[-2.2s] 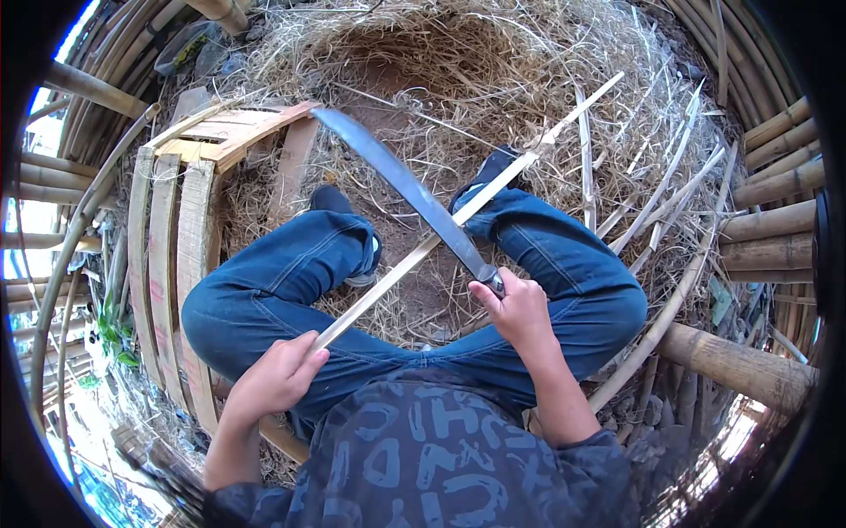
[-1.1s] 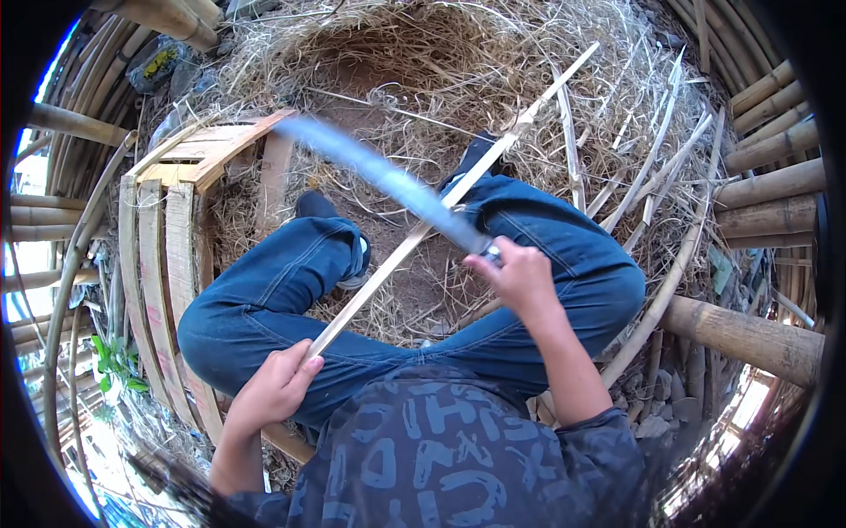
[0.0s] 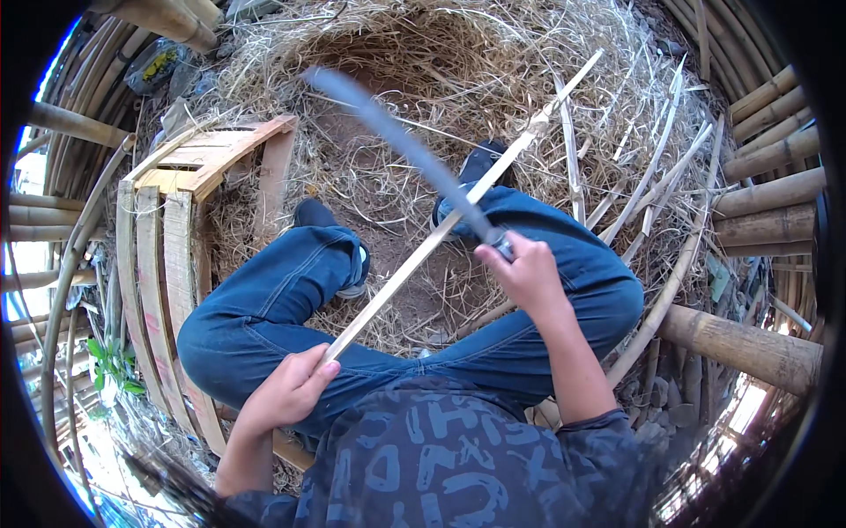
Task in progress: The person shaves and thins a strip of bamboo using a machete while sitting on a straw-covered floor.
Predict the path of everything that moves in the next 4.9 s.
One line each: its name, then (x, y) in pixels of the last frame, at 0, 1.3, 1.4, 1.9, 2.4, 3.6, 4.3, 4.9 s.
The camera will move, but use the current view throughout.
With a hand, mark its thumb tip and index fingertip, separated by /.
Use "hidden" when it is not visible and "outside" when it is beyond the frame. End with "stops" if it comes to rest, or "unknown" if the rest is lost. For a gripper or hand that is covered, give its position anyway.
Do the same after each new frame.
machete: (418, 156) (476, 142) (473, 142) (432, 147) (436, 151) (419, 230) (418, 208) (388, 226)
long pale bamboo strip: (463, 209) (467, 204) (465, 204) (456, 206) (466, 200) (485, 227) (466, 232) (459, 237)
left hand: (337, 362)/(325, 375) (321, 364)/(317, 386) (328, 356)/(323, 377) (311, 367)/(312, 386) (335, 343)/(328, 361) (401, 344)/(383, 346) (374, 349)/(356, 352) (361, 354)/(343, 358)
right hand: (476, 250)/(503, 256) (523, 220)/(545, 229) (516, 222)/(541, 230) (511, 226)/(532, 229) (491, 248)/(520, 247) (482, 314)/(510, 315) (478, 299)/(501, 302) (468, 313)/(498, 312)

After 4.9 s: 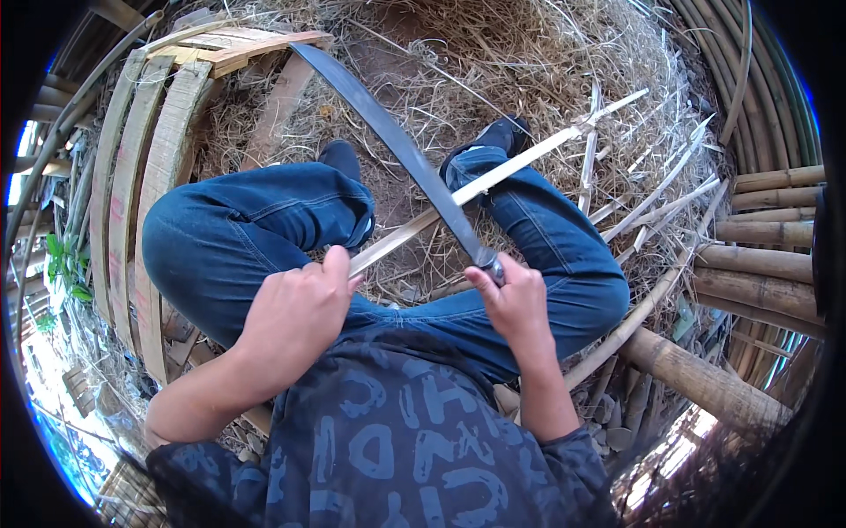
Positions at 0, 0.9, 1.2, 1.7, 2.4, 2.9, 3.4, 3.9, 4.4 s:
machete: (407, 156) (455, 132) (442, 129) (462, 137) (460, 134) (474, 130) (454, 123) (513, 125) (482, 116)
long pale bamboo strip: (489, 180) (491, 178) (491, 176) (504, 165) (492, 169) (481, 170) (485, 168) (493, 171) (478, 164)
left hand: (349, 279)/(328, 279) (344, 281)/(322, 280) (342, 279)/(320, 280) (320, 278)/(300, 280) (316, 285)/(295, 285) (310, 287)/(287, 286) (306, 288)/(284, 287) (302, 291)/(283, 289) (281, 288)/(260, 287)
right hand: (469, 263)/(493, 274) (484, 245)/(500, 262) (485, 240)/(500, 260) (493, 229)/(510, 252) (484, 232)/(509, 253) (511, 222)/(527, 245) (495, 226)/(516, 248) (528, 203)/(542, 231) (523, 206)/(542, 230)

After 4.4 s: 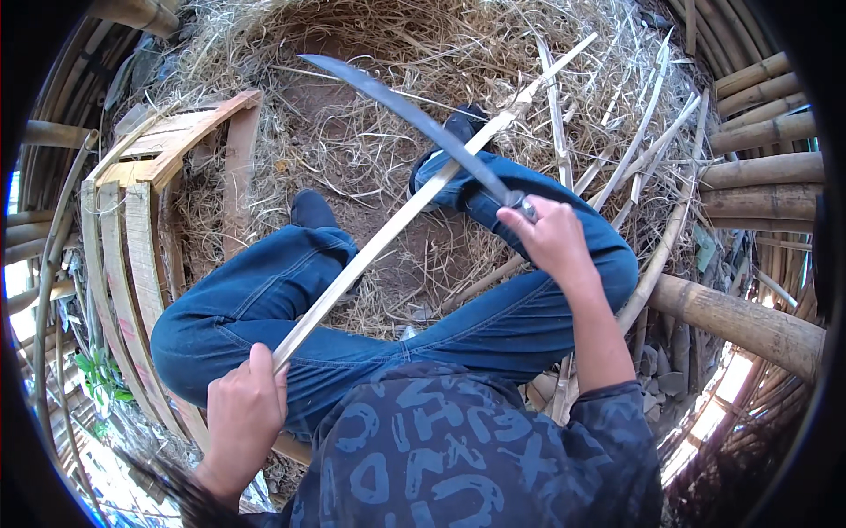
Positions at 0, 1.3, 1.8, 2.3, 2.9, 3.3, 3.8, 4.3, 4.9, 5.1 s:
machete: (428, 127) (475, 98) (514, 76) (543, 68) (554, 73) (475, 138) (409, 125) (287, 220) stops
long pale bamboo strip: (435, 185) (434, 175) (462, 166) (495, 182) (492, 196) (434, 169) (444, 135) (451, 143) stops
left hand: (286, 367)/(266, 372) (277, 348)/(260, 351) (326, 354)/(321, 372) (393, 373)/(380, 392) (392, 352)/(390, 381) (330, 315)/(316, 326) (316, 296)/(308, 315) (329, 293)/(329, 315) (333, 292)/(327, 308) (332, 291)/(325, 309)
right hand: (498, 209)/(528, 224) (523, 183)/(555, 192) (533, 149)/(552, 161) (532, 149)/(517, 179) (544, 162)/(524, 191) (453, 286)/(471, 285) (414, 262)/(431, 263) (367, 297)/(396, 275) (377, 289)/(416, 274) (381, 288)/(420, 272)

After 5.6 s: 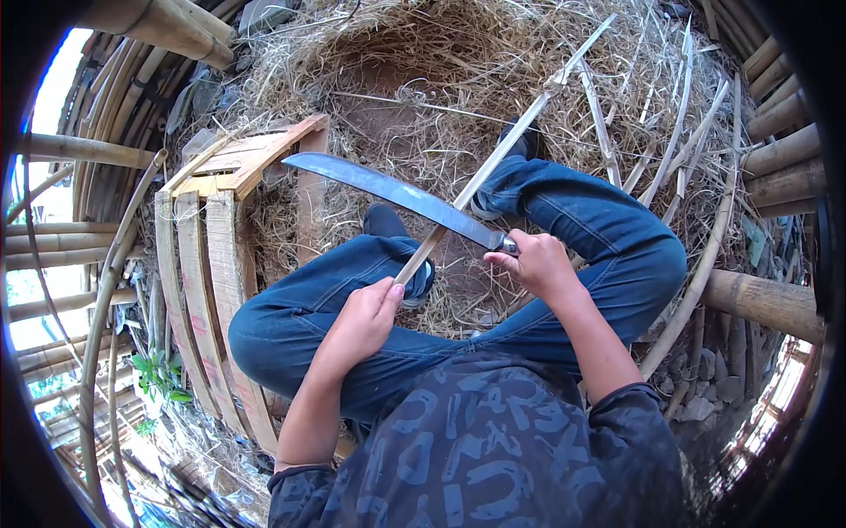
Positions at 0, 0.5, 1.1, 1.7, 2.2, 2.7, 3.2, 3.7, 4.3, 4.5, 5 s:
machete: (407, 197) (418, 188) (377, 203) (369, 207) (354, 229) (405, 190) (370, 215) (383, 185) (340, 245) (342, 245) (427, 164)
right hand: (484, 259)/(513, 251) (494, 250)/(524, 244) (461, 265)/(481, 256) (448, 277)/(474, 268) (446, 284)/(475, 269) (483, 259)/(509, 250) (456, 279)/(483, 267) (459, 253)/(485, 250) (426, 302)/(453, 287) (425, 300)/(456, 285) (493, 233)/(521, 238)

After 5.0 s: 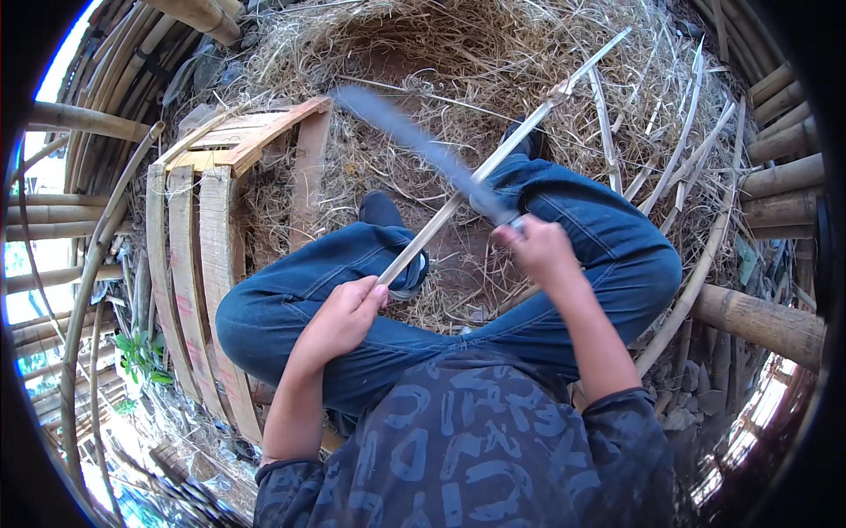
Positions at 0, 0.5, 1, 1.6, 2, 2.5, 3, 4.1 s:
machete: (434, 154) (382, 188) (356, 226) (555, 130) (504, 133) (521, 146) (388, 262) (412, 266)
long pale bamboo strip: (498, 157) (506, 160) (505, 160) (493, 159) (495, 158) (497, 180) (531, 195) (511, 206)
left hand: (387, 283)/(380, 303) (398, 274)/(398, 298) (400, 275)/(396, 303) (377, 275)/(376, 301) (381, 288)/(395, 287) (374, 328)/(393, 333) (440, 301)/(455, 330) (415, 313)/(423, 341)
right hand: (496, 229)/(521, 237) (449, 275)/(476, 276) (444, 292)/(474, 277) (542, 212)/(545, 237) (509, 240)/(514, 258) (526, 259)/(529, 274) (475, 345)/(502, 333) (498, 343)/(527, 328)

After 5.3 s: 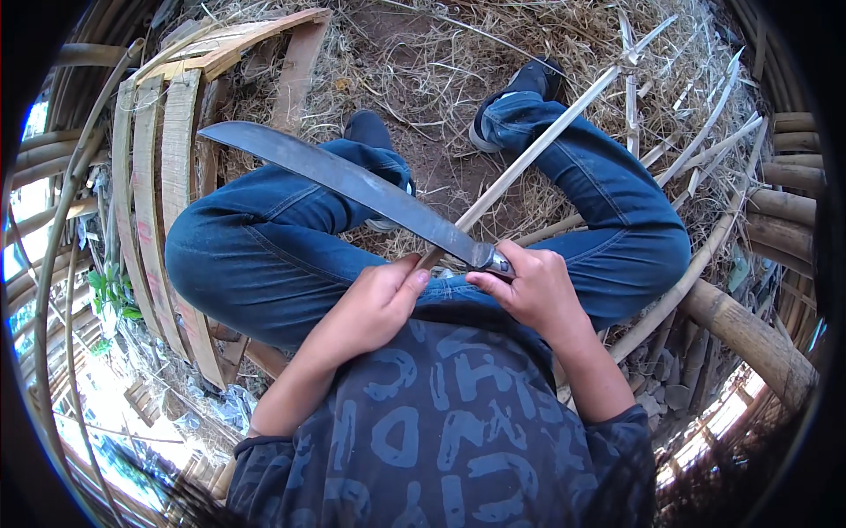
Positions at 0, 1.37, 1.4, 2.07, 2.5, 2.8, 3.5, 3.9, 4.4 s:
machete: (369, 191) (473, 113) (455, 122) (433, 136) (441, 122) (497, 101) (399, 145) (365, 179) (415, 135)
long pale bamboo strip: (542, 144) (546, 141) (545, 138) (527, 135) (527, 137) (523, 133) (520, 121) (519, 126) (522, 117)
left hand: (428, 271)/(420, 291) (418, 270)/(410, 293) (416, 265)/(410, 290) (389, 265)/(379, 289) (389, 273)/(379, 293) (381, 270)/(372, 292) (372, 248)/(369, 244) (379, 247)/(372, 242) (383, 237)/(372, 240)
right hand: (466, 279)/(503, 267) (528, 235)/(555, 241) (524, 237)/(552, 243) (512, 242)/(547, 246) (516, 231)/(551, 239) (541, 200)/(566, 221) (480, 230)/(518, 233) (448, 255)/(492, 251) (485, 236)/(520, 243)

